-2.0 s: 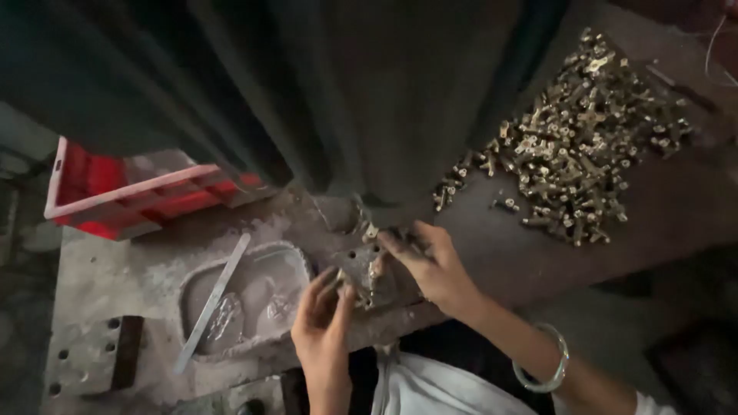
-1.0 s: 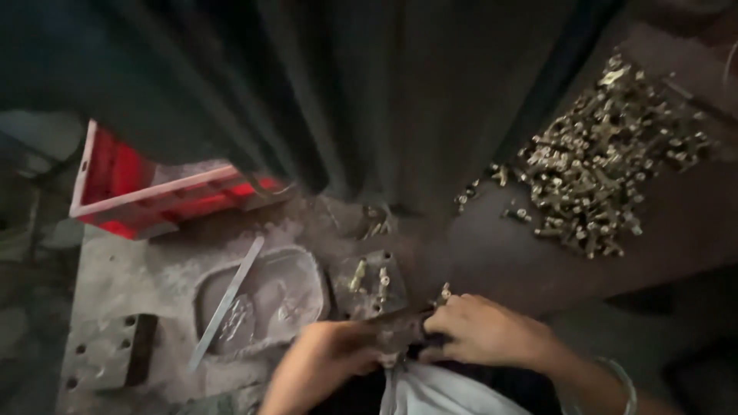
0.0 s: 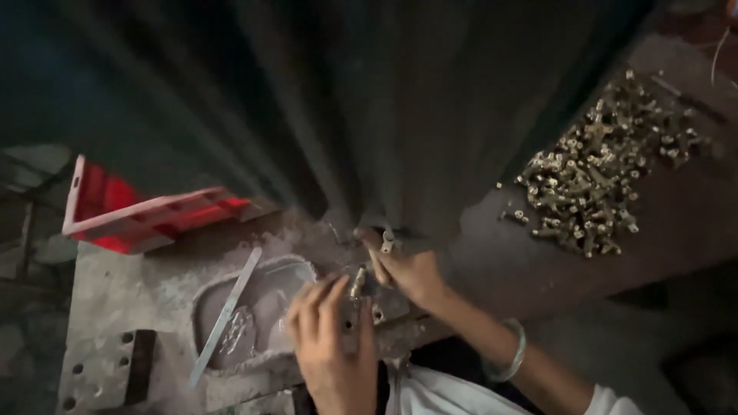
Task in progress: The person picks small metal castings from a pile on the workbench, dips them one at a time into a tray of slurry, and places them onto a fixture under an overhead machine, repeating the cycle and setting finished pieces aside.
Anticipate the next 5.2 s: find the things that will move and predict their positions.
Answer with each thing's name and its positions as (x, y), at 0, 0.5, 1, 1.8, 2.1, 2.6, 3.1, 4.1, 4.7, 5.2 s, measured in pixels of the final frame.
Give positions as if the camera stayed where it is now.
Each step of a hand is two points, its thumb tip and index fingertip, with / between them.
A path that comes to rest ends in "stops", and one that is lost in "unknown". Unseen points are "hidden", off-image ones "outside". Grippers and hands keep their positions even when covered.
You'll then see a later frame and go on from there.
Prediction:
brass cross-shaped casting: hidden hidden hidden (447, 345) (434, 349) (409, 323) (381, 295) stops
left hand: (370, 311)/(345, 277) (442, 237)/(449, 215) (448, 230)/(452, 213) (433, 342)/(445, 335) (423, 346)/(433, 347) (389, 335)/(392, 290) (445, 293)/(438, 282) (315, 314)/(313, 303) (370, 338)/(361, 329) (363, 301)/(350, 297)
right hand: (361, 236)/(371, 247) (363, 251)/(372, 232) (361, 252)/(371, 258) (351, 264)/(373, 271) (351, 260)/(374, 265) (354, 261)/(395, 269) (363, 226)/(367, 239) (362, 227)/(379, 253) (353, 235)/(382, 269) (358, 232)/(377, 257)

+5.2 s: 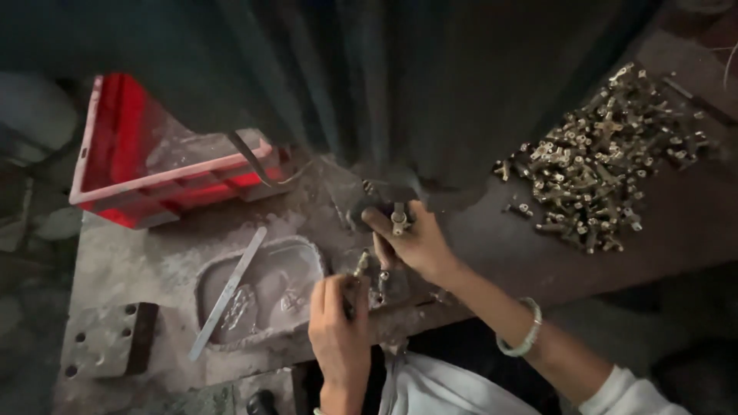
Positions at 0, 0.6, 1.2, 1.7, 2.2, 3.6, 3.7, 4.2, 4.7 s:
brass cross-shaped casting: (361, 265) (364, 292) (359, 266) hidden hidden hidden hidden hidden hidden
brass cross-shaped casting: (399, 220) (399, 224) (400, 245) (351, 266) stops
brass cross-shaped casting: (383, 281) (383, 281) (383, 281) (391, 267) (400, 249) (401, 234) (398, 231) (392, 221) (406, 210)
brass cross-shaped casting: hidden hidden hidden hidden hidden (440, 301) (428, 299) (369, 285) (369, 285)
left hand: (365, 285)/(353, 281) (359, 301)/(345, 281) (353, 281)/(353, 257) (249, 265)/(225, 237) (410, 269)/(381, 238) (417, 327)/(420, 299) (408, 316)/(409, 285) (419, 262)/(418, 243) (333, 307)/(335, 287)
right hand: (364, 216)/(382, 242) (365, 217)/(392, 247) (393, 256)/(393, 249) (411, 301)/(399, 297) (380, 267)/(378, 253) (366, 250)/(388, 258) (364, 253)/(390, 259) (353, 251)/(374, 260) (378, 197)/(387, 207)

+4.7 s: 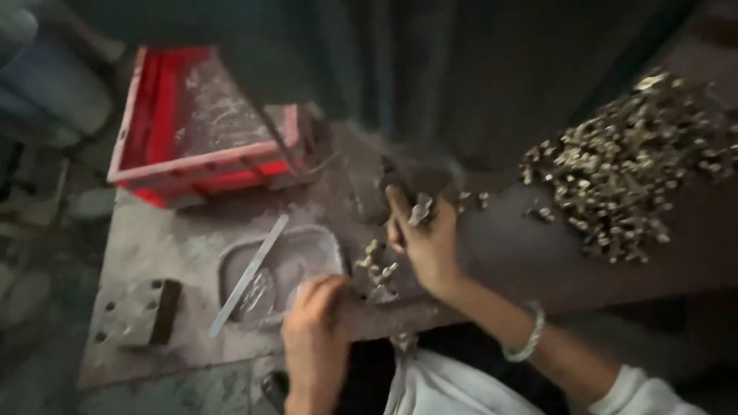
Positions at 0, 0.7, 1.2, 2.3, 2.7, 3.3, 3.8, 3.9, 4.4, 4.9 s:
brass cross-shaped casting: (421, 212) (411, 221) (416, 221) (413, 220) (419, 244) (367, 272) stops
brass cross-shaped casting: (384, 276) (384, 276) (384, 276) (384, 276) (384, 276) (398, 254) (410, 237) (416, 228) (412, 228) (409, 228)
left hand: (344, 305)/(347, 285) (340, 316)/(338, 305) (376, 313)/(368, 306) (367, 284)/(332, 246) (369, 280)/(367, 253) (292, 274)/(289, 252) (411, 257)/(398, 240) (413, 244)/(403, 229) (428, 297)/(422, 277) (557, 249)/(566, 240)
right hand: (393, 198)/(402, 208) (380, 207)/(389, 227) (385, 207)/(398, 234) (378, 210)/(395, 242) (412, 268)/(423, 243) (412, 302)/(413, 300) (399, 252)/(403, 230) (403, 238)/(394, 230) (389, 245)/(418, 223) (379, 238)/(385, 236)

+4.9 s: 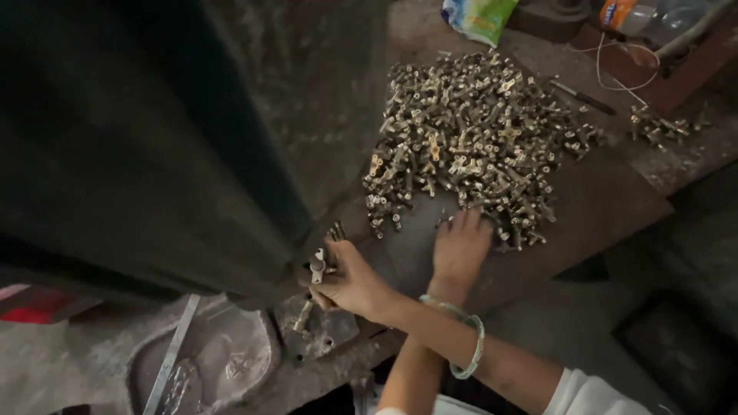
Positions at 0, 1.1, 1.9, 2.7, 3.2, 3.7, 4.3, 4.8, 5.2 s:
brass cross-shaped casting: (304, 315) (304, 315) (304, 315) (304, 315) (303, 309) (308, 307) (315, 341) hidden hidden
brass cross-shaped casting: (318, 266) (324, 269) (327, 267) (322, 277) (327, 279) (332, 277) (324, 275) (335, 274) (307, 308)
brass cross-shaped casting: hidden (313, 303) (321, 325) (321, 325) (321, 325) (321, 325) (321, 325) (321, 325) (325, 318)
left hand: (477, 239)/(482, 229) (335, 339)/(328, 305) (242, 358)/(239, 347) (325, 370)/(315, 364) (327, 347)/(296, 316) (321, 319)/(289, 302) (311, 352)/(295, 333) (314, 311)/(309, 287) (336, 342)/(325, 321)
right hand: (301, 279)/(306, 276) (290, 289)/(320, 288) (296, 274)/(324, 290) (288, 270)/(316, 292) (302, 282)/(305, 283) (307, 273)/(313, 281) (294, 269)/(297, 271) (326, 280)/(332, 276) (362, 342)/(347, 307)

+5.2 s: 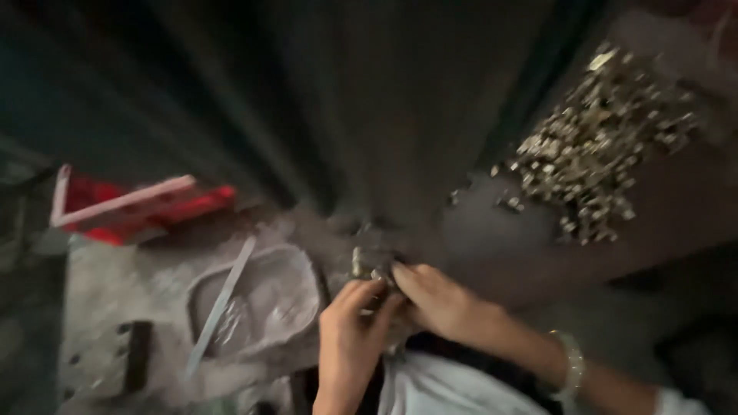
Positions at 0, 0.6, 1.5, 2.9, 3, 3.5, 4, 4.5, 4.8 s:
brass cross-shaped casting: (376, 278) (371, 278) (357, 236) (370, 233) (374, 229) (360, 239) (373, 233) (371, 229) (371, 224)
dark stained rag: hidden (388, 266) (381, 238) (392, 232) (397, 228) (378, 229) (395, 237) (396, 234) (399, 229)
left hand: (386, 303)/(376, 281) (359, 295)/(350, 280) (529, 221)/(538, 191) (533, 254)/(559, 235) (507, 249)/(527, 230) (554, 245)/(561, 220) (463, 279)/(465, 254) (452, 297)/(442, 287) (438, 320)/(444, 305)
right hand: (408, 307)/(398, 271) (409, 292)/(400, 283) (381, 263)/(400, 272) (381, 257)/(388, 251) (387, 254)/(386, 241) (379, 276)/(391, 256) (377, 253)/(378, 251) (374, 246)/(371, 247) (384, 242)/(382, 237)

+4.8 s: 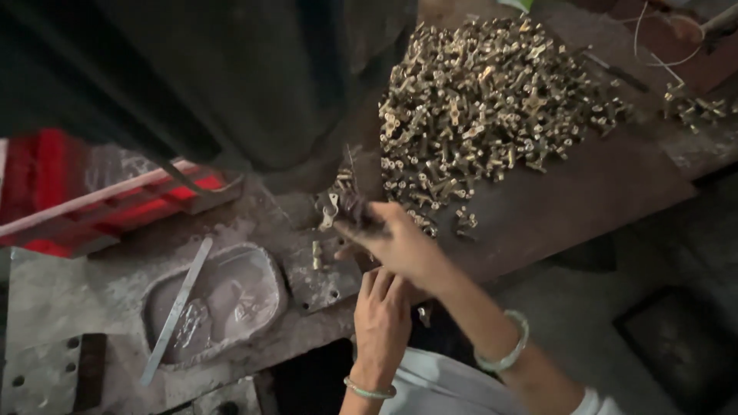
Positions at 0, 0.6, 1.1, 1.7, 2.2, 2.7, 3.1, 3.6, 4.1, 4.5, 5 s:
brass cross-shaped casting: (317, 255) (317, 255) (317, 255) (317, 255) (317, 255) (317, 255) (317, 255) (317, 255) (318, 254) (315, 272) (307, 243)
brass cross-shaped casting: hidden (421, 329) (372, 326) (312, 287) (307, 290) stops
left hand: (404, 302)/(408, 287) (430, 335)/(420, 314) (374, 331)/(375, 315) (323, 311)/(321, 275) (379, 260)/(379, 258) (255, 311)/(257, 297) (252, 305)/(249, 295) (318, 332)/(310, 323) (313, 262)/(292, 256) (298, 278)/(290, 262) (275, 266)/(251, 229)
right hand: (343, 227)/(342, 223) (339, 228)/(331, 225) (353, 221)/(341, 216) (344, 224)/(329, 214) (339, 226)/(328, 219) (342, 227)/(334, 224) (345, 230)/(336, 228) (334, 225)/(322, 220) (339, 224)/(328, 221) (348, 223)/(338, 217) (353, 228)/(349, 231)

